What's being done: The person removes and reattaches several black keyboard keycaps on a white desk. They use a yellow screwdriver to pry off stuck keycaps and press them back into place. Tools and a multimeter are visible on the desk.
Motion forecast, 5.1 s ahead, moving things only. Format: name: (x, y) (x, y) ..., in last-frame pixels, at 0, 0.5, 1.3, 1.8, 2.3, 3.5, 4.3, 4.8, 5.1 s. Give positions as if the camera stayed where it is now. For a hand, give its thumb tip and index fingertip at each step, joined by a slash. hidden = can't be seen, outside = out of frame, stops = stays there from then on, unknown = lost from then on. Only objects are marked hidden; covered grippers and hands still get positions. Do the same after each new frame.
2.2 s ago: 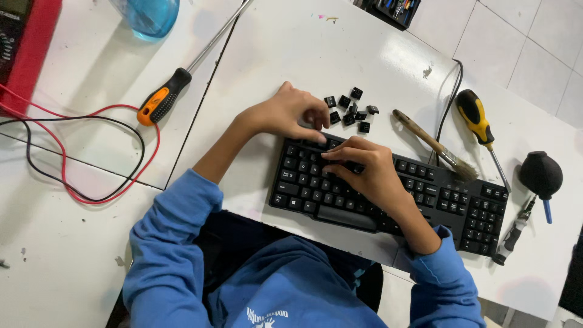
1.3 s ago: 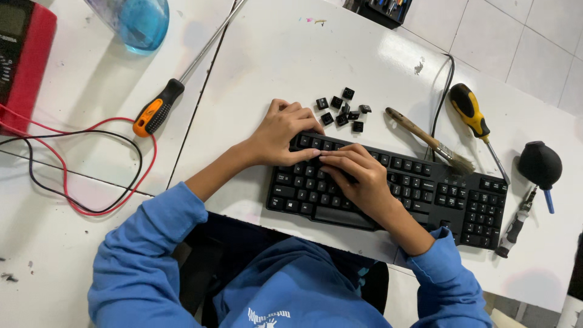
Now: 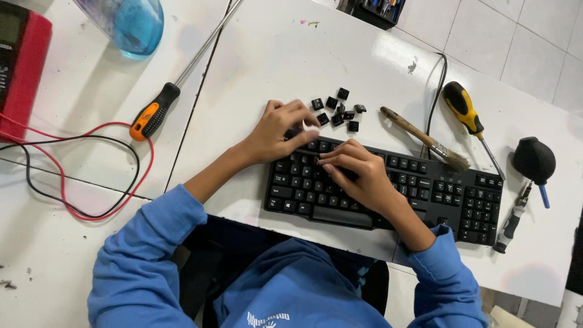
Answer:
black keycap: (317, 104) (317, 105) (302, 149) (303, 159) (307, 159) (306, 159) hidden hidden (307, 156)
left hand: (321, 136)/(319, 127) (321, 116)/(317, 100) (298, 161)/(305, 145) (302, 166)/(307, 157) (300, 163)/(304, 156) (307, 163)/(302, 126) (303, 164)/(308, 130) (299, 166)/(306, 129) (303, 162)/(306, 126)
right hand: (323, 163)/(321, 165) (319, 163)/(317, 165) (329, 158)/(327, 159) (315, 168)/(309, 163) (319, 166)/(312, 161) (311, 169)/(312, 168) (311, 165)/(314, 170) (305, 173)/(313, 180) (316, 164)/(316, 167)

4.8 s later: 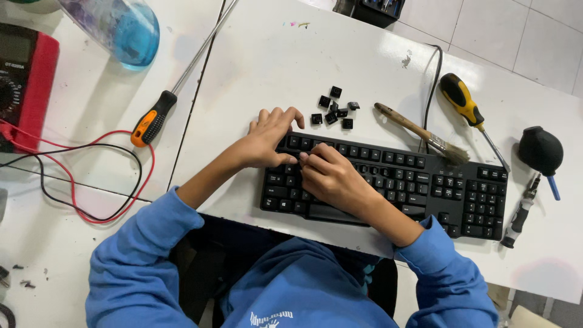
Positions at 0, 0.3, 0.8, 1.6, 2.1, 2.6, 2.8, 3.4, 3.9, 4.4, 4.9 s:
black keycap: hidden (302, 155) (321, 162) (321, 162) (321, 162) (321, 162) (321, 162) (321, 162) hidden hidden hidden
black keycap: (342, 113) (342, 113) (347, 111) (381, 169) (381, 172) (380, 169) (379, 171) (378, 169) (375, 169) (381, 169) hidden
left hand: (295, 164)/(300, 128) (297, 160)/(300, 125) (294, 145)/(295, 125) (294, 143)/(294, 125) (297, 140)/(295, 126) (298, 142)/(296, 127) (299, 141)/(296, 127) (298, 141)/(297, 126) (342, 180)/(348, 159) (373, 186)/(379, 169) (373, 189)/(371, 173)
right hand: (298, 172)/(307, 177) (307, 162)/(308, 165) (346, 112)/(347, 107) (379, 170)/(380, 163) (382, 175)/(379, 169) (382, 172)/(377, 165) (384, 173)/(380, 166) (384, 172)/(380, 174) (379, 172)/(382, 170) (382, 173)/(388, 168) (380, 173)/(388, 166)

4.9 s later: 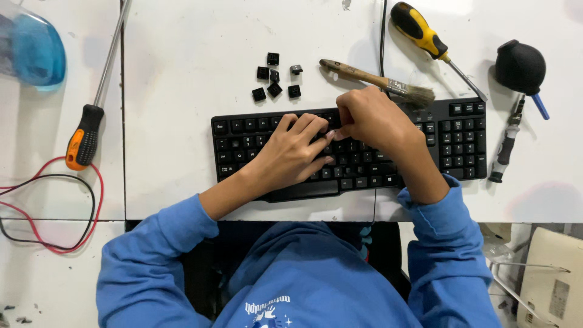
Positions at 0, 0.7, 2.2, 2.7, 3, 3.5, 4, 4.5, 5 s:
yellow and black screwdriver: (429, 42) (429, 42) (429, 42) (429, 42) (428, 43) (445, 188) (404, 194) (372, 206) (377, 221)
left hand: (330, 158)/(326, 141) (327, 158)/(326, 145) (270, 97)/(274, 93) (271, 100)/(276, 95) (272, 102)/(276, 99) (324, 142)/(335, 125) (323, 139)/(330, 129) (324, 138)/(327, 132) (332, 142)/(329, 133)
right hand: (339, 137)/(346, 128) (340, 137)/(346, 125) (340, 137)/(331, 134) (435, 57)/(444, 22) (437, 65)/(437, 44) (412, 179)/(429, 163) (375, 186)/(382, 176) (348, 190)/(368, 185) (354, 195)/(353, 193)

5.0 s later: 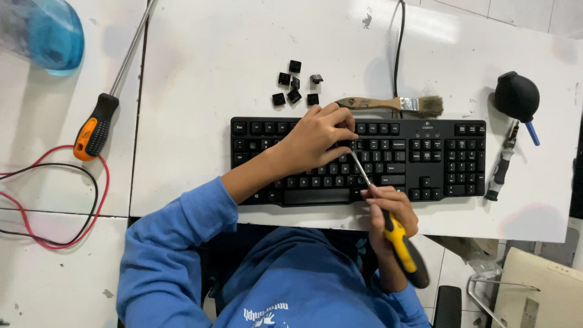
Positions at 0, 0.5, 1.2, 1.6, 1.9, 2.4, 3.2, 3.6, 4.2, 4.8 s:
yellow and black screwdriver: (394, 230) (501, 104) (451, 65) stops
black keycap: (352, 144) (355, 140) hidden hidden hidden (293, 150) (322, 147) (327, 145) hidden hidden
left hand: (350, 150)/(348, 141) (358, 151)/(350, 138) (320, 129)/(314, 125) (285, 132)/(287, 129) (288, 133)/(290, 133) (292, 143)/(285, 115) (233, 83)/(231, 86) (228, 81)/(228, 86) stops
right hand: (372, 203)/(369, 201) (471, 89)/(489, 118) (437, 77)/(458, 68) (449, 71)/(463, 61) (458, 65)/(473, 48) (296, 157)/(292, 147) (325, 153)/(321, 141) (329, 151)/(333, 148) (321, 150)/(332, 156) (323, 147)/(333, 159)

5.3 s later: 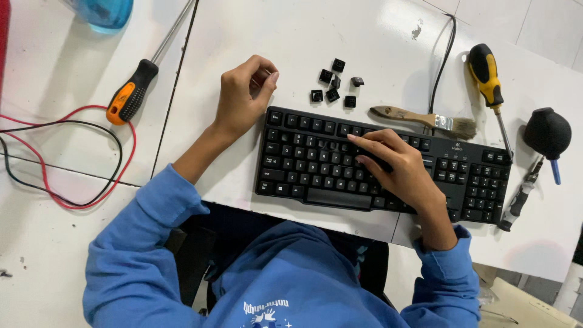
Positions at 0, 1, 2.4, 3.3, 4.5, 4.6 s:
left hand: (275, 76)/(274, 79) (274, 76)/(273, 79) (336, 170)/(342, 149) (334, 166)/(339, 148) (332, 164)/(335, 148) (331, 164)/(341, 146)
right hand: (359, 159)/(351, 137) (347, 152)/(345, 142) (345, 151)/(349, 156) (345, 149)/(344, 140) (344, 145)/(343, 146) (343, 147)/(345, 151)

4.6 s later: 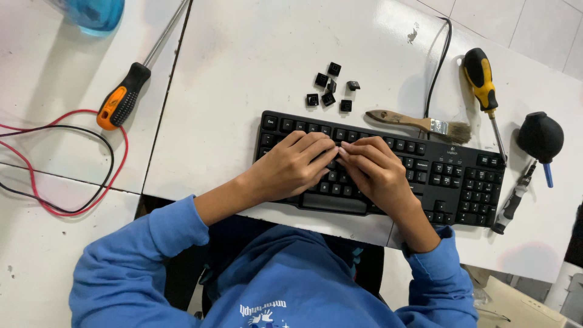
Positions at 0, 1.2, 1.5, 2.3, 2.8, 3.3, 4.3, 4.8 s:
left hand: (327, 169)/(337, 151) (325, 161)/(330, 147) (326, 168)/(325, 162) (324, 168)/(324, 160) (324, 170)/(325, 160) (324, 168)/(324, 160) (302, 101)/(313, 103) (309, 106)/(310, 97)

